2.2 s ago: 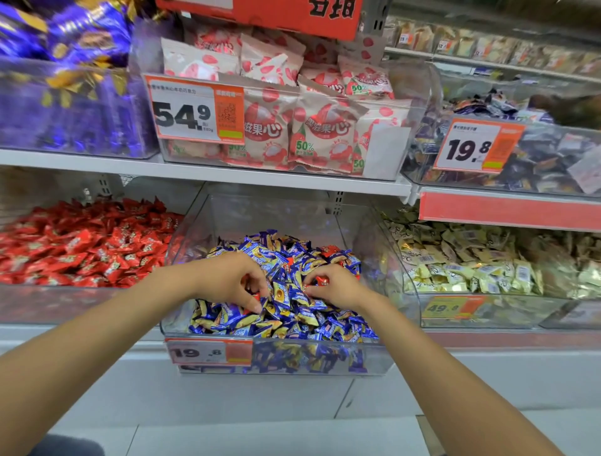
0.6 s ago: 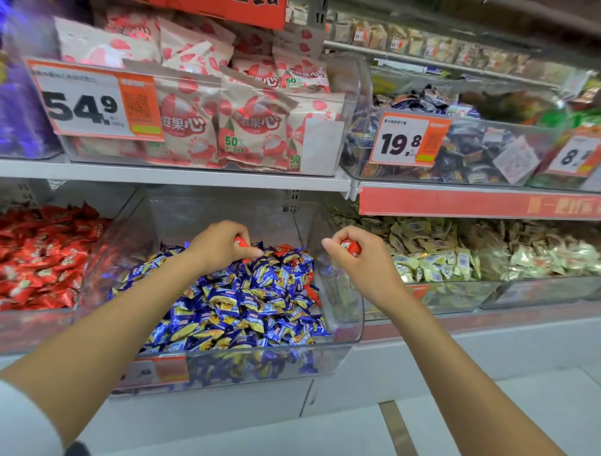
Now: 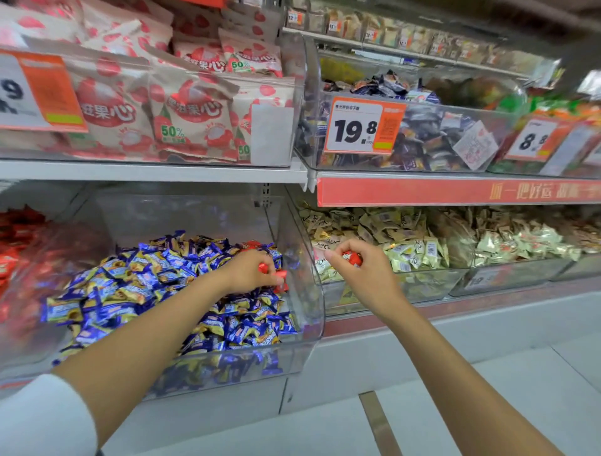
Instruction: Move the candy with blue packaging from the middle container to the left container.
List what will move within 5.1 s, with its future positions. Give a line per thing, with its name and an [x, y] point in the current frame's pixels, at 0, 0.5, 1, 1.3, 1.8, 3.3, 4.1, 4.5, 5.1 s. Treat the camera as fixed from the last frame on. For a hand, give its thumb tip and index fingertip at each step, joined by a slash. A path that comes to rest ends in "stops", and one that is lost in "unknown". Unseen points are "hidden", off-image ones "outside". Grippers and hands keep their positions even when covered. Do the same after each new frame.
bunch of red-wrapped candies: [270, 271] [197, 245] outside hidden hidden hidden hidden hidden hidden
bunch of red-wrapped candies: [352, 258] [287, 245] outside hidden hidden hidden hidden hidden hidden
bunch of red-wrapped candies: hidden hidden hidden hidden hidden hidden [167, 266] [145, 277] [145, 277]
bunch of red-wrapped candies: hidden hidden hidden hidden hidden [230, 266] [224, 248] [232, 260] [222, 240]
left hand: [283, 280]/[270, 284] [217, 249]/[212, 254] outside outside [255, 256]/[256, 243] [167, 269]/[185, 254] [166, 272]/[182, 254] [174, 253]/[172, 254] [137, 250]/[144, 244]
right hand: [323, 249]/[333, 266] [255, 244]/[265, 253] outside outside [289, 287]/[295, 247] [225, 269]/[230, 266] [210, 252]/[216, 256] [218, 260]/[220, 256] [209, 240]/[197, 240]

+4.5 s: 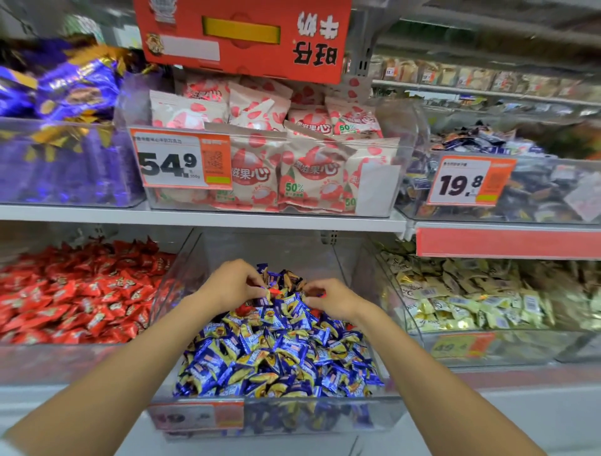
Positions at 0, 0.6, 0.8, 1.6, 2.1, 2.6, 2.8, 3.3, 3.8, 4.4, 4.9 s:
bunch of red-wrapped candies: [246, 309] [246, 309] [254, 311] [304, 292] [357, 315] [338, 305] [330, 301] [306, 289] [301, 310] [276, 283] [273, 282]
bunch of red-wrapped candies: [316, 299] [311, 280] [287, 304] [373, 289] [448, 305] [440, 307] [440, 307] [414, 289] [380, 281] [331, 288] [327, 293]
left hand: [268, 289]/[266, 291] [242, 286]/[249, 281] [260, 314]/[263, 301] [313, 305]/[320, 286] [358, 323]/[351, 311] [344, 325]/[341, 314] [342, 319]/[331, 315] [314, 274]/[303, 286] [314, 336]/[312, 320] [289, 277]/[277, 289] [285, 275]/[282, 285]
right hand: [304, 299]/[303, 294] [300, 279]/[288, 278] [268, 309]/[268, 308] [368, 270]/[358, 284] [421, 306]/[418, 309] [416, 309]/[410, 307] [415, 310]/[410, 309] [389, 291]/[383, 290] [355, 285]/[352, 282] [322, 290]/[324, 287] [329, 283]/[325, 286]

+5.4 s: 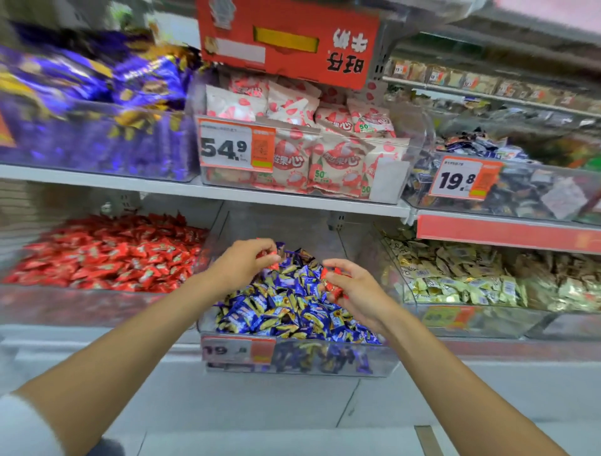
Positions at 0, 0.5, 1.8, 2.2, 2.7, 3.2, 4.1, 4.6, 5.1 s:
bunch of red-wrapped candies: [271, 259] [219, 241] hidden hidden hidden hidden hidden hidden hidden
bunch of red-wrapped candies: [332, 285] [297, 277] hidden hidden hidden hidden hidden hidden hidden
bunch of red-wrapped candies: hidden hidden hidden hidden [277, 280] [277, 280] [275, 281] [280, 290] [284, 300]
left hand: [277, 258]/[273, 264] [236, 253]/[227, 249] [211, 261]/[219, 241] [218, 260]/[218, 236] [212, 260]/[216, 236] [214, 260]/[218, 237] [286, 288]/[284, 276] [280, 281]/[279, 290] [291, 305]/[289, 298]
right hand: [326, 276]/[322, 266] [281, 279]/[277, 266] [249, 299]/[250, 262] [274, 298]/[273, 252] [278, 291]/[274, 256] [284, 329]/[287, 273] [333, 274]/[331, 272] [341, 278]/[349, 282] [329, 295]/[325, 287]

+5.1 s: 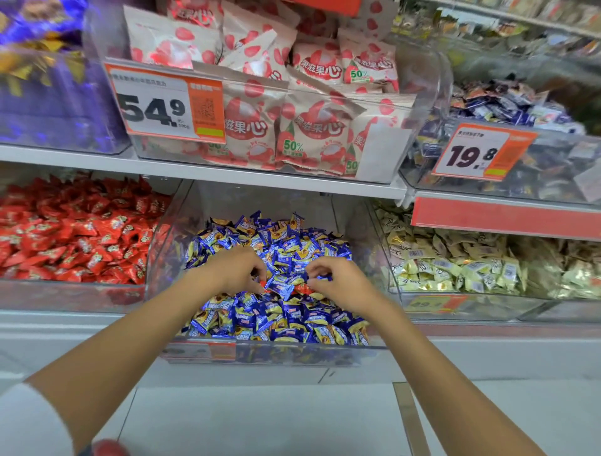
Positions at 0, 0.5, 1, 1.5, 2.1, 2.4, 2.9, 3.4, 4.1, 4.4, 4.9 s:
bunch of red-wrapped candies: [260, 280] [270, 257] [242, 260] [239, 252] hidden hidden hidden hidden hidden hidden hidden
bunch of red-wrapped candies: [303, 289] [321, 261] [303, 279] [305, 264] hidden hidden hidden hidden hidden hidden hidden
left hand: [266, 288]/[265, 279] [285, 261]/[283, 262] [251, 268]/[257, 255] [253, 261]/[252, 238] [69, 208]/[45, 183] [151, 233]/[161, 201] [170, 240]/[176, 211] [167, 240]/[176, 209] [174, 243]/[179, 211] [172, 241]/[179, 209] [171, 241]/[176, 216]
right hand: [307, 281]/[304, 270] [326, 262]/[316, 239] [283, 288]/[281, 278] [293, 264]/[302, 264] [91, 227]/[93, 206] [205, 265]/[201, 244] [212, 319]/[209, 263] [293, 313]/[285, 242] [308, 255]/[322, 226] [262, 240]/[293, 220] [287, 312]/[281, 283]

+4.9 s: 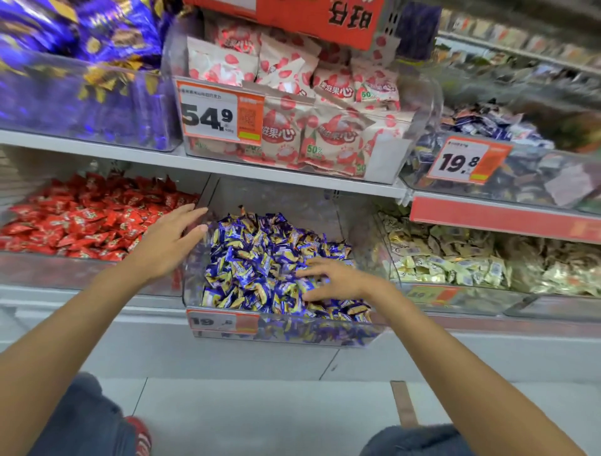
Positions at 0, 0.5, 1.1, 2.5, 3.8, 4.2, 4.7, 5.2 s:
few red-wrapped candies: hidden hidden hidden [279, 247] [280, 249] [121, 200] hidden hidden
left hand: [207, 226]/[206, 208] [249, 246]/[246, 225] [243, 247]/[241, 227] [285, 254]/[279, 248] [225, 257]/[214, 223] [133, 275]/[133, 246] [211, 242]/[208, 209] [210, 245]/[210, 209]
right hand: [301, 296]/[294, 272] [296, 260]/[302, 234] [312, 289]/[306, 295] [318, 258]/[314, 252] [272, 247]/[272, 240] [134, 198]/[147, 178] [239, 241]/[248, 213] [278, 275]/[278, 263]

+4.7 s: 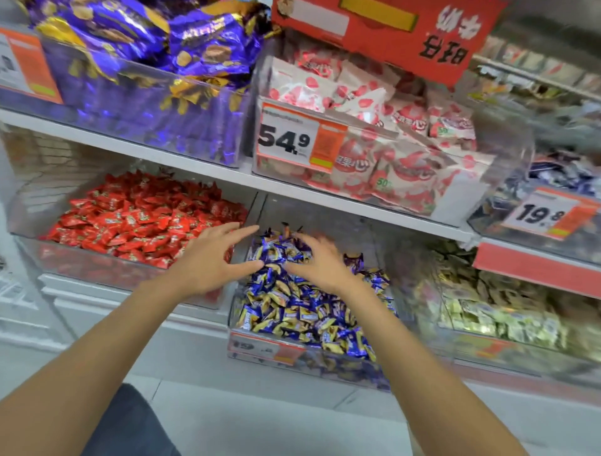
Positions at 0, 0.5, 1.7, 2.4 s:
clear plastic bin of blue-wrapped candies: [315, 299] [315, 299] [330, 304] [327, 270]
left hand: [265, 265]/[259, 226] [264, 268]/[263, 227] [278, 360]/[286, 346] [283, 302]/[283, 290]
right hand: [283, 262]/[294, 232] [318, 301]/[317, 287] [393, 378]/[404, 391] [380, 323]/[384, 323]

